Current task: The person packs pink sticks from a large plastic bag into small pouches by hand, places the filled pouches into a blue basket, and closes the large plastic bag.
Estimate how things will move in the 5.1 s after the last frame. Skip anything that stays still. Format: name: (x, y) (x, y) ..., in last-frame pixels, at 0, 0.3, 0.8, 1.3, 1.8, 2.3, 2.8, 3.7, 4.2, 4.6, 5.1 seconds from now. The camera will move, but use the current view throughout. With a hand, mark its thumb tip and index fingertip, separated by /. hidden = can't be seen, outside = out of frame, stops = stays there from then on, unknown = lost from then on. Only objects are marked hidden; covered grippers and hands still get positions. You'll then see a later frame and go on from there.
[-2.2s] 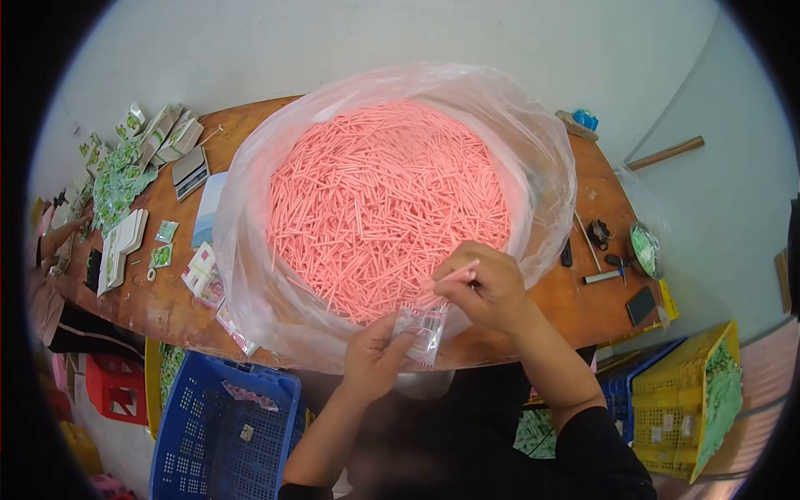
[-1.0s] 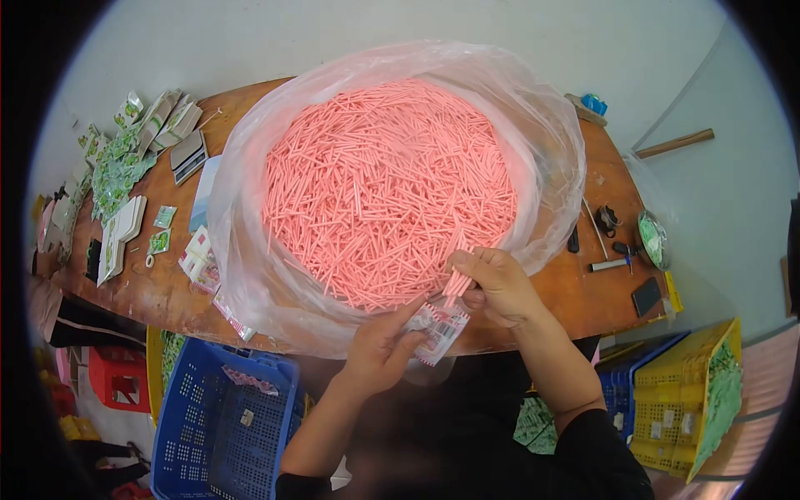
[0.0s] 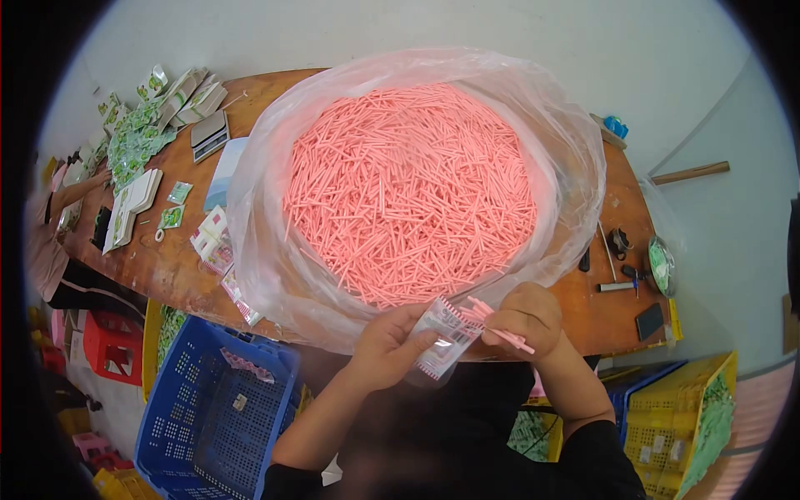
small clear printed pouch: (445, 337) (447, 332) (447, 332) (456, 347) (414, 308) (394, 325) (375, 330) (380, 337) (404, 326) (421, 333) (426, 338)
bunch of pink sticks: (495, 325) (500, 312) (496, 328) (519, 295) (482, 237) (462, 244) (443, 251) (449, 238) (478, 240) (461, 293) (453, 299)
left hand: (433, 330)/(443, 313) (427, 329)/(433, 316) (429, 332)/(437, 297) (428, 335)/(438, 304) (406, 292)/(411, 288) (384, 312)/(384, 310) (368, 324)/(369, 321) (372, 326)/(371, 323) (392, 323)/(400, 312) (405, 329)/(412, 305) (410, 334)/(416, 306)
right hand: (476, 333)/(487, 318) (481, 320)/(494, 305) (482, 333)/(490, 322) (511, 285)/(512, 283) (470, 239)/(480, 232) (446, 248)/(455, 237) (430, 250)/(441, 249) (434, 236)/(449, 237) (446, 232)/(443, 250) (444, 281)/(444, 296) (434, 293)/(438, 308)

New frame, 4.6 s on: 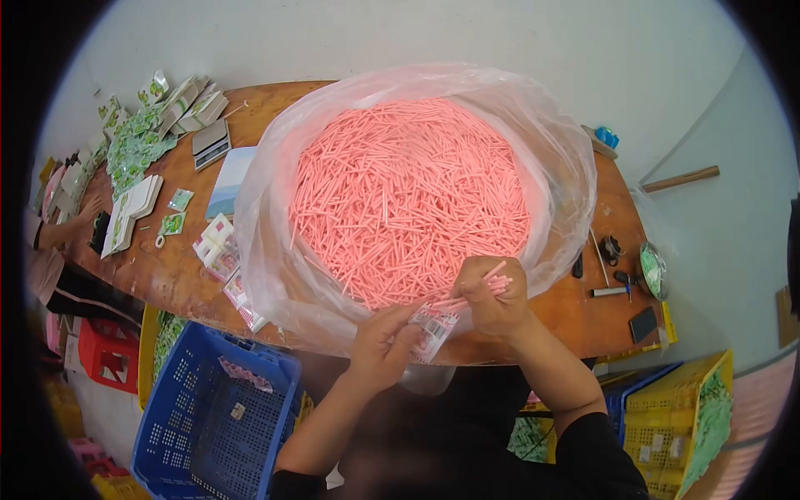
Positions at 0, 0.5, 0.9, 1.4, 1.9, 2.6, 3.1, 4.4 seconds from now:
small clear printed pouch: (431, 332) (436, 337) (436, 338) (421, 307) (413, 293) (418, 301) (403, 311) (220, 399)
left hand: (416, 329)/(422, 305) (421, 333)/(426, 307) (422, 332)/(425, 307) (413, 296)/(414, 283) (405, 274)/(412, 265) (412, 310)/(417, 304) (402, 322)/(398, 308) (221, 408)/(218, 406)
right hand: (458, 279)/(456, 294) (447, 291)/(450, 305) (443, 294)/(442, 304) (429, 275)/(431, 261) (436, 279)/(431, 260) (419, 301)/(418, 298) (406, 314)/(405, 312) (431, 355)/(431, 353)

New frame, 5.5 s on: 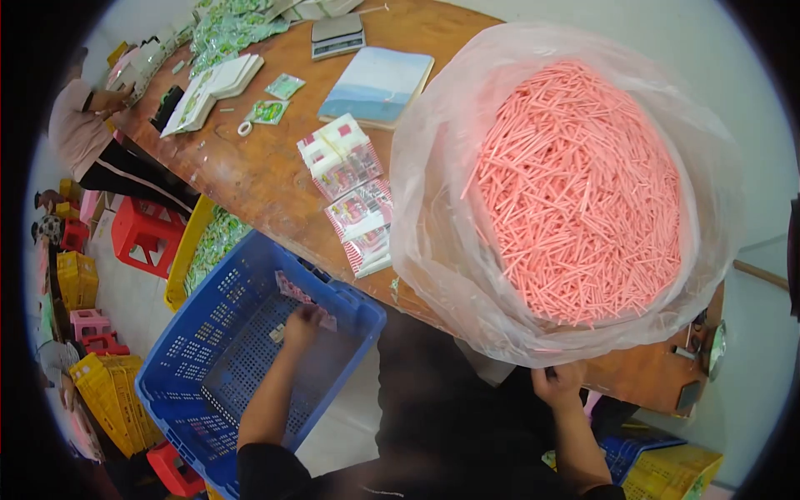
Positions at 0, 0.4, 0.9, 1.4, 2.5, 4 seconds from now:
small clear printed pouch: hidden hidden hidden (429, 324) (622, 312) (619, 341)
bunch of pink sticks: hidden hidden hidden hidden (694, 226) (673, 303)
left hand: (317, 312)/(314, 312) (336, 219)/(329, 214) (354, 201)/(350, 194) (433, 312)/(427, 306) (621, 302)/(622, 304) (618, 326)/(621, 311)
right hand: (537, 357)/(541, 347) (541, 375)/(545, 372) (684, 310)/(680, 304) (674, 213)/(678, 226) (689, 220)/(689, 233) (678, 292)/(666, 298)

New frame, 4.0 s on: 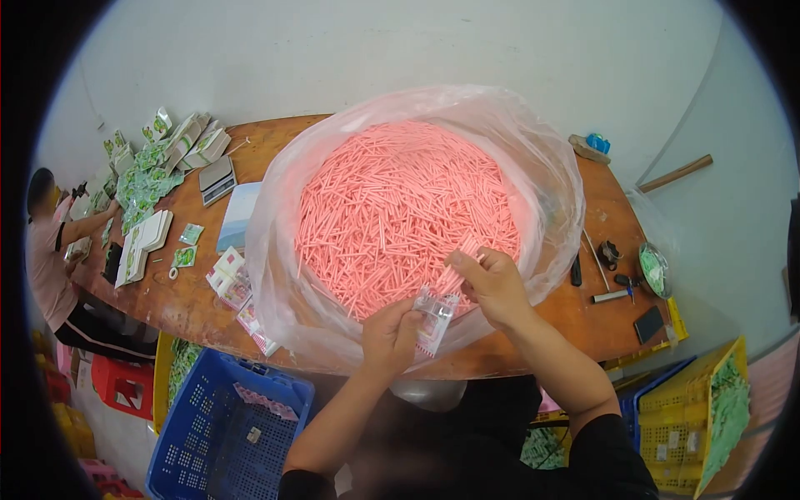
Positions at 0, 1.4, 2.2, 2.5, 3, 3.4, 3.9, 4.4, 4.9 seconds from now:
small clear printed pouch: (431, 321) (423, 294) (414, 276) (429, 292) (431, 294) (428, 293) (426, 290) (420, 295) (423, 299)
bunch of pink sticks: (458, 269) (445, 252) (442, 230) (443, 252) (439, 263) hidden hidden hidden hidden
left hand: (417, 311)/(422, 299) (407, 282)/(415, 280) (398, 269)/(404, 267) (411, 279)/(419, 278) (415, 279)/(424, 280) (409, 279)/(418, 277) (427, 296)/(428, 280) (415, 297)/(416, 290) (416, 315)/(405, 311)
right hand: (452, 259)/(450, 268) (442, 232)/(438, 252) (449, 209)/(439, 229) (437, 229)/(434, 253) (438, 237)/(420, 243) (435, 264)/(424, 237) (428, 279)/(431, 272) (422, 289)/(427, 290) (433, 308)/(447, 306)

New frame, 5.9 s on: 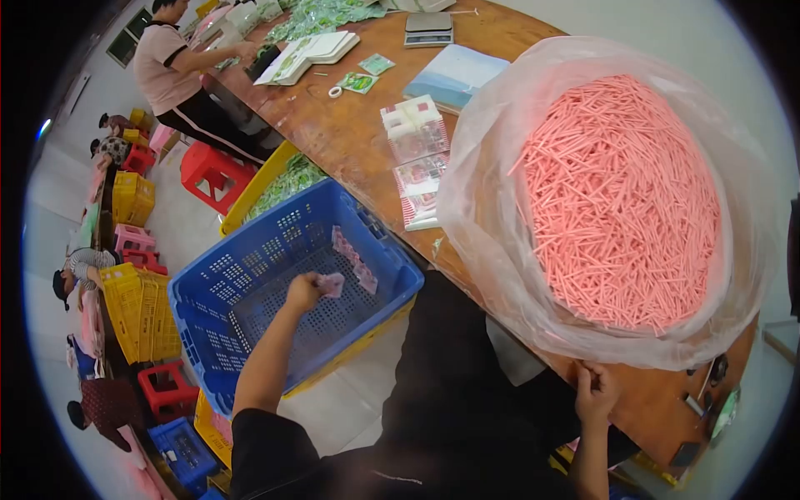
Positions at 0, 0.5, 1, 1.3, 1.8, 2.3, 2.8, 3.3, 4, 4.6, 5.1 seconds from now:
small clear printed pouch: (329, 285) (366, 284) hidden hidden hidden hidden hidden hidden hidden hidden hidden
loose stack of empty printed pouches: (422, 191) (422, 191) (422, 191) (427, 188) (433, 192) (445, 188) (431, 201) (415, 209) (397, 233) (432, 207) (432, 205)
left hand: (329, 289)/(324, 285) (371, 289)/(363, 286) (359, 253)/(347, 241) (418, 195)/(403, 157) (437, 190)/(413, 143) (449, 224)/(433, 152) (434, 234)/(422, 176) (397, 218)/(376, 197) (397, 246)/(380, 225) (421, 216)/(412, 190) (430, 221)/(419, 169)
right hand: (587, 369)/(589, 366) (588, 361)/(590, 361) (584, 364)/(588, 363) (510, 375)/(517, 367) (434, 249)/(451, 223) (456, 190)/(466, 182) (427, 195)/(445, 176) (416, 213)/(445, 181) (398, 253)/(409, 219) (439, 227)/(455, 205) (445, 217)/(457, 193)

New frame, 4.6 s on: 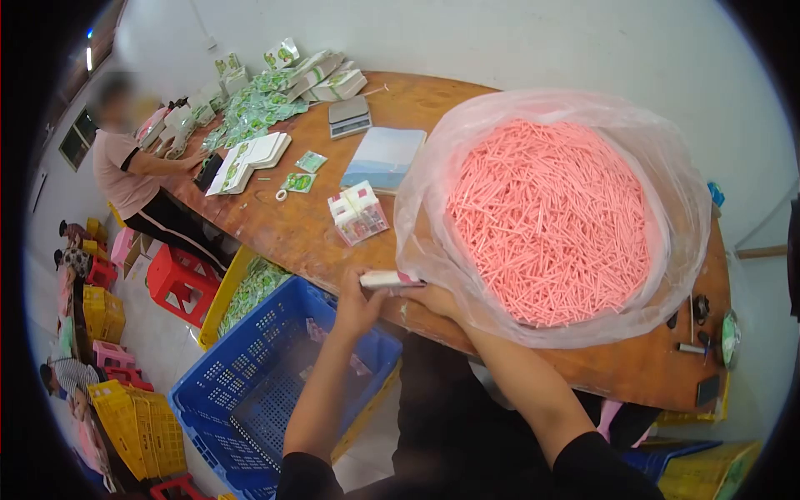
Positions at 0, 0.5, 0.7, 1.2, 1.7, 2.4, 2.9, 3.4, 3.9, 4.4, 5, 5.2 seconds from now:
loose stack of empty printed pouches: (390, 280) (381, 280) (365, 276) (429, 336) (502, 398) (523, 417) (524, 410) (521, 412) (519, 412) (533, 391) (511, 401) (499, 407)
left hand: (382, 290)/(370, 270) (391, 292)/(371, 251) (386, 290)/(377, 272) (449, 412)/(466, 395) (565, 428)/(567, 412) (581, 421)/(588, 415) (572, 407)/(581, 393) (581, 413)/(586, 397) (590, 422)/(600, 401) (587, 419)/(592, 402) (565, 418)/(569, 409) (557, 422)/(562, 410)
right hand: (400, 294)/(408, 273) (403, 285)/(407, 263) (401, 289)/(401, 271) (474, 422)/(465, 402) (571, 416)/(575, 401) (590, 412)/(603, 374) (570, 425)/(599, 361) (575, 426)/(608, 370) (577, 431)/(613, 380) (587, 421)/(627, 369) (742, 340)/(744, 337) (736, 354)/(736, 355)

